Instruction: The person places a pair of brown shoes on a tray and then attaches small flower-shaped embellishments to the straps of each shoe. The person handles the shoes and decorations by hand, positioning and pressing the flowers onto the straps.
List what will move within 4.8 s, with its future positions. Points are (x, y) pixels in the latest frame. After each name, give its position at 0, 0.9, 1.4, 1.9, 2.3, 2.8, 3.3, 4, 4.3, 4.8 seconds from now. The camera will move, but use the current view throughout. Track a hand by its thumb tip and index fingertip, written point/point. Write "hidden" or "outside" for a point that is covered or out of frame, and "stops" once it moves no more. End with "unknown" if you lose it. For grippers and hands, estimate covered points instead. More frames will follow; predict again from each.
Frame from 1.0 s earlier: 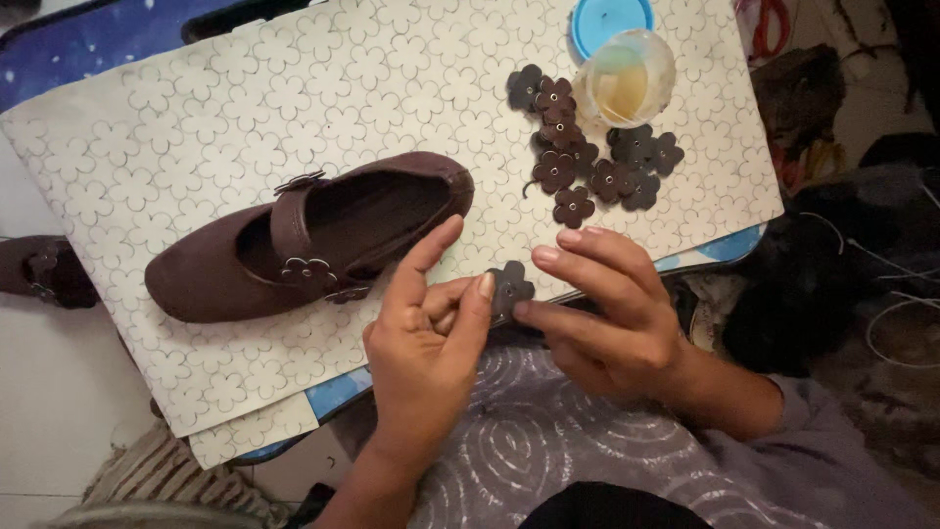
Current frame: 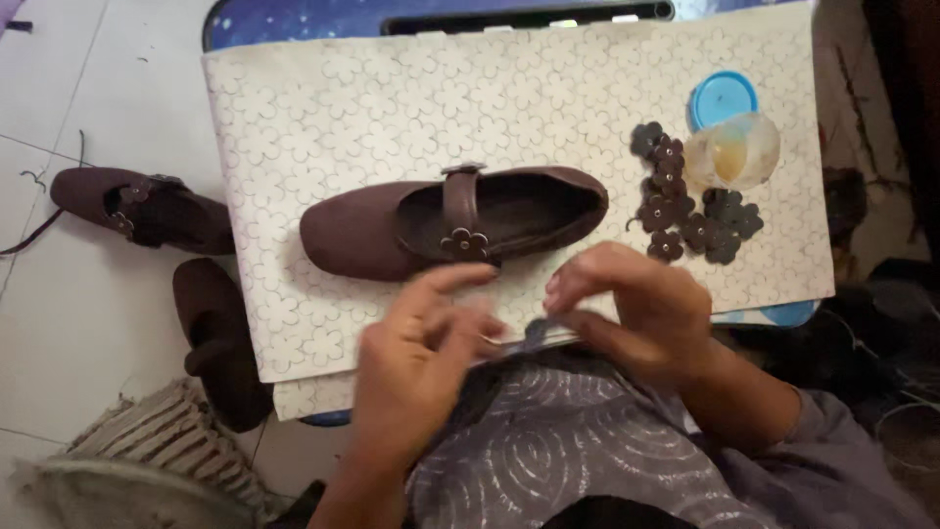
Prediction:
brown shoe with flowers on strap: (455, 223) (461, 263) (462, 265) (459, 264) (459, 264) (457, 264) (465, 251) (457, 255) stops
brown leather flower embellishment: (536, 332) (526, 301) (513, 301) (510, 300) (506, 299) (499, 299) (507, 282) (498, 287) (496, 289) (490, 273)
left hand: (477, 296)/(473, 257) (476, 281)/(451, 210) (464, 279)/(447, 216) (482, 284)/(448, 217) (506, 299)/(449, 214) (497, 291)/(459, 221) (502, 289)/(459, 200) (494, 287)/(460, 206) (493, 287)/(462, 214) (492, 272)/(456, 203)
right hand: (567, 316)/(577, 255) (552, 290)/(537, 193) (547, 298)/(567, 211) (542, 294)/(566, 208) (539, 296)/(564, 208) (529, 306)/(544, 218) (532, 292)/(550, 205) (525, 302)/(540, 213) (524, 302)/(539, 209) (515, 282)/(546, 186)

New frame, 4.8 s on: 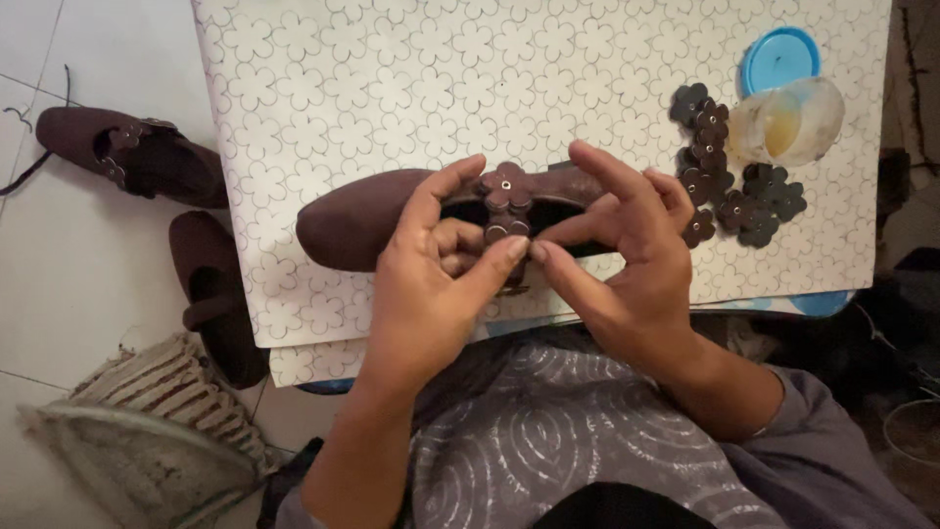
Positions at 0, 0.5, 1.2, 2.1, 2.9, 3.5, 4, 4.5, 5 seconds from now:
brown shoe with flowers on strap: (470, 217) (473, 195) (498, 236) (491, 223) (135, 138) (126, 239) (126, 239) (126, 239) hidden
brown leather flower embellishment: (508, 242) (503, 205) (503, 263) (510, 248) (100, 99) (122, 247) (122, 247) hidden hidden
brown shoe with plain strap: (214, 298) (214, 298) (214, 298) (214, 298) (213, 299) (299, 349) (292, 354) (336, 280) (403, 166)
left hand: (512, 242)/(475, 163) (506, 208)/(470, 141) (488, 145)/(446, 78) (509, 288)/(506, 265) (280, 347)/(251, 332) (344, 375)/(336, 384) (331, 389)/(325, 380) (249, 362)/(213, 361) (365, 266)/(332, 218)
right hand: (535, 253)/(580, 148) (497, 274)/(550, 138) (581, 246)/(650, 120) (557, 251)/(605, 133) (310, 250)/(99, 109) (184, 251)/(47, 170) (566, 191)/(551, 95) (824, 225)/outside (727, 195)/(778, 133)

